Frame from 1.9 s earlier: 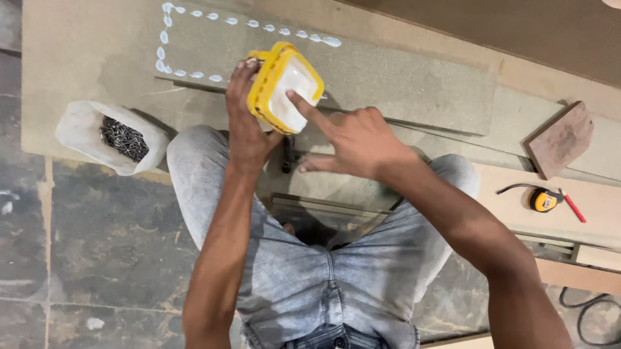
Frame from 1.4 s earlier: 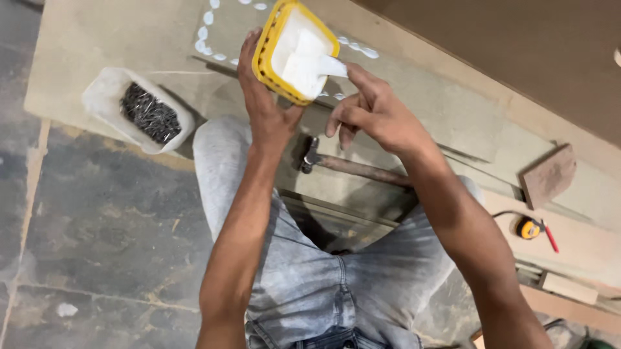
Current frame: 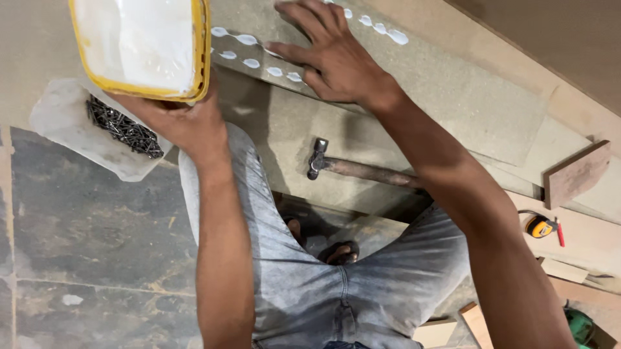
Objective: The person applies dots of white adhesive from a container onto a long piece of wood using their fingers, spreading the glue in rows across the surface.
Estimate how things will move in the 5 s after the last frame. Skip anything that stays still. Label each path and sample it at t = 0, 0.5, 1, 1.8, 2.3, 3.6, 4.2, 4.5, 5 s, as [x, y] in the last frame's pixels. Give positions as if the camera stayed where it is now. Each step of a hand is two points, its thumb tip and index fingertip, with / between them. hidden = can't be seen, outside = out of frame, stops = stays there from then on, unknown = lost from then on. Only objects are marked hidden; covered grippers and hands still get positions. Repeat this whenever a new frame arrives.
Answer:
yellow tub of white glue: [140, 41] [156, 36] [268, 82] [214, 69] [138, 17] [224, 29] [290, 60] [245, 35] [116, 34]
left hand: [208, 67]/[107, 78] [218, 74]/[122, 68] [296, 109]/[223, 76] [256, 96]/[160, 76] [206, 51]/[107, 46] [263, 64]/[180, 31] [315, 95]/[244, 48] [282, 71]/[185, 41] [192, 51]/[93, 72]
right hand: [315, 70]/[275, 49] [377, 106]/[348, 79] [359, 169]/[371, 95] [310, 138]/[281, 109] [258, 26]/outside [403, 86]/[404, 43] [317, 119]/[317, 61] [328, 122]/[297, 78] [249, 47]/[212, 14]

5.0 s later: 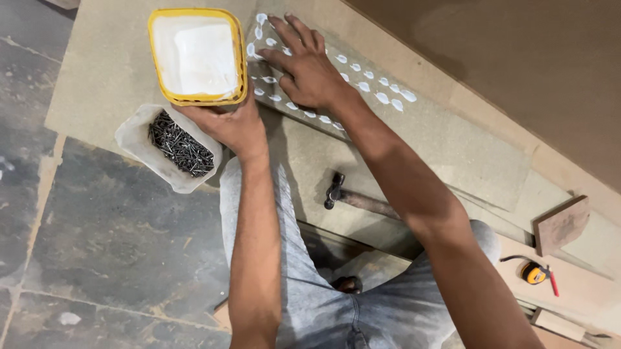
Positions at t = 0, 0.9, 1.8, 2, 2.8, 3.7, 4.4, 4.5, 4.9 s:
yellow tub of white glue: [198, 57] [202, 47] [367, 123] [358, 114] [139, 82] [317, 103] [316, 102] [316, 102] [322, 100]
left hand: [249, 77]/[174, 82] [247, 74]/[171, 69] [368, 143]/[343, 109] [365, 139]/[331, 103] [213, 101]/[120, 122] [336, 134]/[290, 100] [336, 131]/[290, 101] [336, 132]/[290, 101] [339, 132]/[298, 99]
right hand: [290, 80]/[266, 53] [379, 130]/[363, 101] [350, 192]/[374, 123] [375, 173]/[376, 135] [270, 95]/[250, 64] [393, 119]/[398, 88] [379, 173]/[383, 145] [386, 166]/[398, 133] [392, 126]/[406, 95]

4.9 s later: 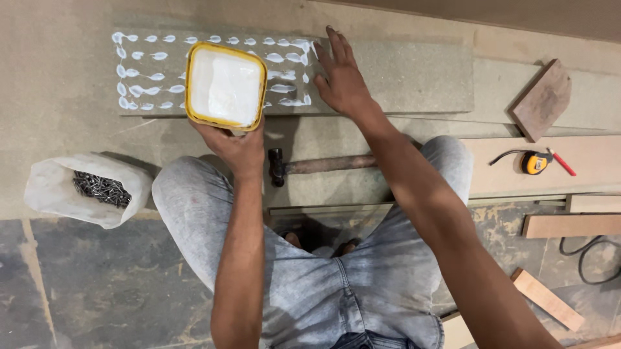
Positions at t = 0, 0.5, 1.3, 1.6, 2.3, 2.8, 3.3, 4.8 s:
left hand: [260, 110]/[201, 97] [260, 105]/[200, 92] [263, 105]/[202, 91] [262, 106]/[198, 93] [263, 107]/[197, 93] [262, 105]/[202, 91] [259, 102]/[194, 89] [259, 101]/[193, 87]
right hand: [320, 81]/[318, 45] [327, 141]/[320, 106] [345, 83]/[331, 42] [350, 104]/[330, 62] [342, 140]/[325, 113] [350, 78]/[332, 37] [363, 74]/[354, 36] [312, 93]/[300, 60]

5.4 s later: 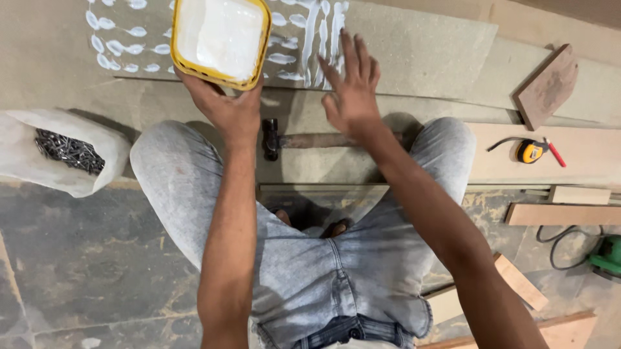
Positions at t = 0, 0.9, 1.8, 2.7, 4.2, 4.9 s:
yellow tub of white glue: [221, 38] [259, 57] [327, 82] [319, 88] [311, 72] [279, 38]
left hand: [262, 72]/[185, 51] [288, 88]/[228, 49] [342, 111]/[290, 68] [333, 119]/[303, 77] [324, 110]/[291, 61] [303, 76]/[253, 28]
right hand: [333, 96]/[321, 58] [354, 90]/[348, 49] [380, 133]/[370, 85] [456, 82]/[473, 44] [444, 112]/[463, 97] [466, 60]/[490, 36]

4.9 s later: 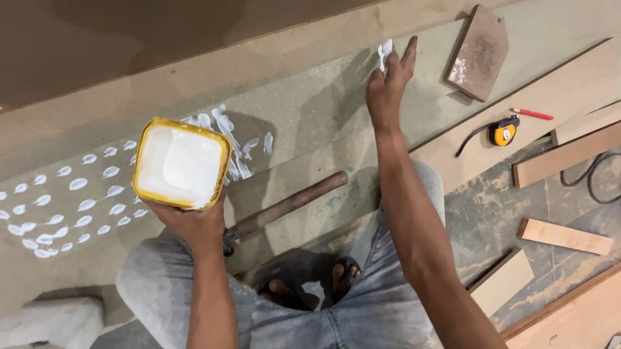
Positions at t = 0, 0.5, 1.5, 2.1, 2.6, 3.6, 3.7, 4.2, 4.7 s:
yellow tub of white glue: [181, 165] [178, 170] [153, 177] [149, 178] [156, 177] [164, 168] [167, 166] [179, 171] [190, 166]
left hand: [221, 180]/[152, 173] [220, 187]/[150, 179] [198, 192]/[122, 186] [196, 193]/[115, 188] [199, 190]/[115, 186] [209, 184]/[131, 185] [213, 185]/[136, 185] [220, 186]/[148, 188] [230, 184]/[160, 184]
right hand: [378, 73]/[386, 45] [342, 97]/[357, 68] [278, 122]/[290, 87] [238, 149]/[229, 109] [279, 125]/[246, 94] [260, 131]/[235, 97] [258, 133]/[244, 98] [382, 79]/[386, 46] [364, 84]/[360, 60]

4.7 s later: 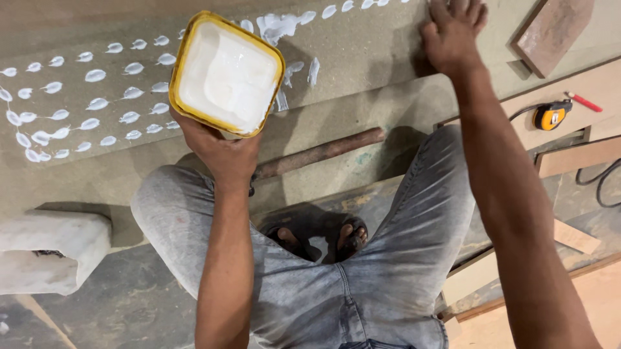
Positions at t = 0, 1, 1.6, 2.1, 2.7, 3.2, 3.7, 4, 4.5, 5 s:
yellow tub of white glue: [227, 75] [267, 103] [237, 76] [230, 76] [212, 73] [198, 65] [192, 63] [190, 58] [230, 76] [252, 82]
left hand: [266, 108]/[192, 88] [300, 128]/[220, 96] [273, 105]/[195, 77] [267, 106]/[188, 79] [254, 103]/[167, 78] [247, 99]/[154, 75] [241, 97]/[145, 72] [238, 93]/[151, 73] [267, 105]/[171, 76] [285, 114]/[204, 75]
right hand: [424, 31]/outside [315, 144]/[311, 92] [385, 110]/[404, 81] [407, 79]/[439, 55] [361, 93]/[399, 66] [317, 108]/[356, 83] [279, 127]/[320, 93] [251, 136]/[288, 98] [297, 157]/[309, 96] [277, 143]/[279, 78]

